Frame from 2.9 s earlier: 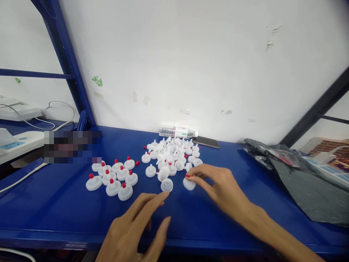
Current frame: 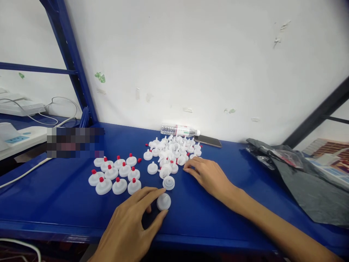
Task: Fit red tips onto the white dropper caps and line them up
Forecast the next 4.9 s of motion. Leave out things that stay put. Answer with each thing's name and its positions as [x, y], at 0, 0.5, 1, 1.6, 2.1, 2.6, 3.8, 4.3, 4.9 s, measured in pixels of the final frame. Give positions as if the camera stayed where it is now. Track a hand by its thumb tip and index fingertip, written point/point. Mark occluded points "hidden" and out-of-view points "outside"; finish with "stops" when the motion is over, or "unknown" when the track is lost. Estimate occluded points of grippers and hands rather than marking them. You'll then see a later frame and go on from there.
white dropper cap with red tip: [104, 186] [104, 186] [104, 186] [104, 186] [87, 190] [82, 194] stops
white dropper cap: [164, 202] [165, 202] [163, 204] [161, 203] [124, 182] hidden [120, 180] stops
white dropper cap: hidden hidden hidden hidden hidden [187, 165] [157, 201] [158, 205] [156, 200]
small red tip: [184, 169] [165, 192] [165, 195] [165, 198] hidden hidden [119, 173] stops
left hand: [162, 206]/[167, 191] [161, 205]/[165, 184] [160, 206]/[163, 182] [159, 204]/[168, 193] [132, 182]/[136, 177] [135, 185]/[139, 173] [159, 207]/[164, 188] [160, 210]/[166, 202] [160, 207]/[163, 199]
right hand: [187, 169]/[185, 171] [168, 196]/[165, 196] [162, 201]/[154, 199] [165, 200]/[163, 186] [190, 158]/[187, 159] [190, 162]/[191, 165] [165, 181]/[161, 179] [141, 158]/[142, 157] [143, 155]/[145, 157]

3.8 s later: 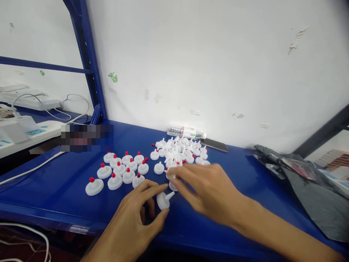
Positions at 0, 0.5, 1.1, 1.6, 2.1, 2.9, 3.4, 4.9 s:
white dropper cap with red tip: [139, 181] [139, 181] [139, 181] [139, 181] [139, 181] [139, 181] [130, 178] hidden
white dropper cap: [129, 176] [129, 176] [129, 176] [129, 176] [129, 176] [129, 176] [122, 172] hidden
white dropper cap: [164, 200] [164, 204] [163, 200] [164, 199] [165, 201] [163, 198] [143, 174] hidden
small red tip: hidden hidden hidden [195, 173] [177, 187] [164, 191] [143, 159] hidden
left hand: [166, 206]/[171, 189] [166, 210]/[173, 202] [167, 206]/[170, 199] [167, 203]/[168, 197] [168, 206]/[172, 197] [138, 206]/[132, 167] [135, 186]/[131, 154] [112, 126]/[120, 129]
right hand: [174, 181]/[169, 179] [149, 157]/[149, 156] [151, 154]/[152, 156] [198, 173]/[196, 174] [178, 190]/[175, 192] [168, 192]/[164, 195] [144, 167]/[147, 170] [158, 140]/[160, 144]

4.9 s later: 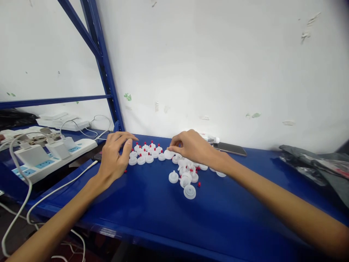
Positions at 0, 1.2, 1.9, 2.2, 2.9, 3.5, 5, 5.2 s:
white dropper cap: hidden [215, 170] [215, 170] [214, 171] [216, 192] [211, 193] [200, 206] [200, 207]
small red tip: [199, 184] [199, 184] [199, 184] [199, 184] [199, 184] [197, 183] [202, 193] [199, 199]
left hand: [130, 140]/[137, 142] [127, 151]/[126, 154] [136, 152]/[134, 152] [137, 155]/[137, 155] [138, 159]/[139, 155] [217, 212]/[221, 198] [199, 210]/[204, 201] [199, 209]/[203, 201]
right hand: [170, 149]/[172, 152] [221, 167]/[219, 168] [222, 169]/[218, 170] [221, 171]/[217, 170] [217, 187]/[215, 188] [200, 184]/[195, 184] [204, 192]/[201, 194] [200, 199]/[197, 200]

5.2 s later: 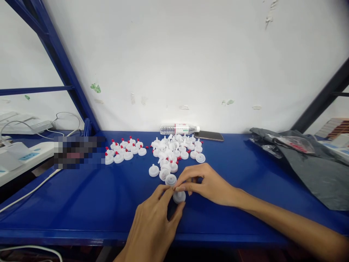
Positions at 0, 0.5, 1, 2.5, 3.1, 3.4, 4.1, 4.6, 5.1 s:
white dropper cap: [179, 196] [179, 194] [137, 183] [115, 168] stops
white dropper cap: [200, 158] [200, 158] [200, 158] [147, 181] [145, 183] [144, 184] [150, 190] [144, 189] [126, 176]
small red tip: [176, 189] [179, 188] [134, 177] [112, 163] stops
small red tip: [147, 147] [147, 147] [147, 147] [147, 147] [145, 147] [142, 137] [140, 184] [142, 184] [134, 177]
left hand: [178, 199]/[181, 190] [177, 195]/[177, 181] [133, 184]/[133, 179] [153, 179]/[162, 176] [149, 185]/[150, 176] [149, 188]/[151, 177] [153, 190]/[155, 187] [147, 189]/[147, 175] [131, 174]/[130, 163]
right hand: [176, 189]/[173, 190] [180, 193]/[175, 170] [199, 145]/[198, 142] [151, 197]/[139, 176] [147, 149]/[148, 149] [144, 138]/[143, 139] [143, 188]/[135, 188] [143, 191]/[137, 177] [163, 177]/[163, 172]

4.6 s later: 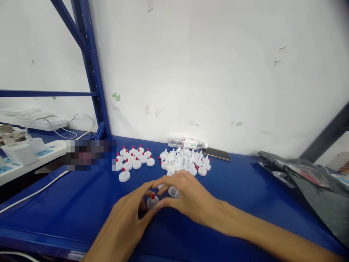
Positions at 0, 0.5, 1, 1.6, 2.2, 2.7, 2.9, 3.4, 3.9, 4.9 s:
white dropper cap: [153, 202] [139, 185] [130, 181] stops
white dropper cap: hidden [175, 189] [172, 186] [147, 194] [156, 201] [158, 205] [159, 204] [139, 184] stops
white dropper cap: [182, 196] [182, 196] [182, 196] [182, 196] [182, 196] [185, 199] [187, 200] [190, 202] [161, 197] [164, 203]
small red tip: [153, 196] [141, 185] [129, 174] stops
small red tip: hidden hidden [164, 195] [165, 193] [166, 180] [159, 198] [159, 197] [138, 178] stops
left hand: [157, 202]/[157, 187] [145, 184]/[143, 172] [167, 199]/[164, 182] [152, 196]/[149, 171] [156, 206]/[158, 178] [160, 207]/[159, 174] [162, 203]/[159, 175] [139, 184]/[135, 165] [165, 199]/[161, 191] [166, 205]/[166, 199]
right hand: [156, 204]/[151, 188] [174, 191]/[174, 186] [175, 182]/[175, 184] [165, 199]/[166, 195] [167, 183]/[161, 182] [159, 202]/[154, 203] [158, 203]/[155, 202] [188, 210]/[186, 201] [170, 202]/[164, 168] [190, 165]/[189, 167]

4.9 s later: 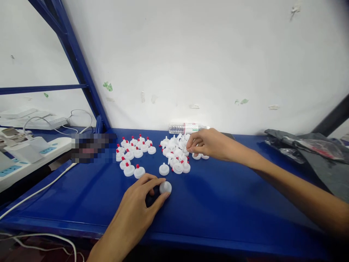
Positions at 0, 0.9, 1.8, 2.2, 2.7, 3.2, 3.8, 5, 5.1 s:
white dropper cap: [165, 188] [163, 184] [157, 175] stops
white dropper cap: [178, 167] [178, 167] [178, 167] [176, 179] [180, 196] [176, 194] [175, 198] [167, 187] [167, 187]
small red tip: [188, 149] [163, 178] [156, 170] stops
small red tip: hidden hidden [180, 159] [179, 159] hidden hidden [173, 183] [166, 181] [166, 181]
left hand: [168, 190]/[168, 184] [161, 186]/[159, 168] [165, 189]/[167, 168] [167, 191]/[175, 172] [178, 205]/[182, 183] [172, 199]/[179, 189] [165, 197]/[178, 197] [168, 196]/[180, 188] [167, 196]/[179, 187]
right hand: [189, 150]/[188, 152] [173, 168]/[168, 163] [189, 162]/[184, 163] [184, 164]/[184, 166] [183, 183]/[177, 187] [180, 185]/[174, 186] [177, 183]/[173, 183] [168, 184]/[163, 186] [167, 183]/[162, 183]

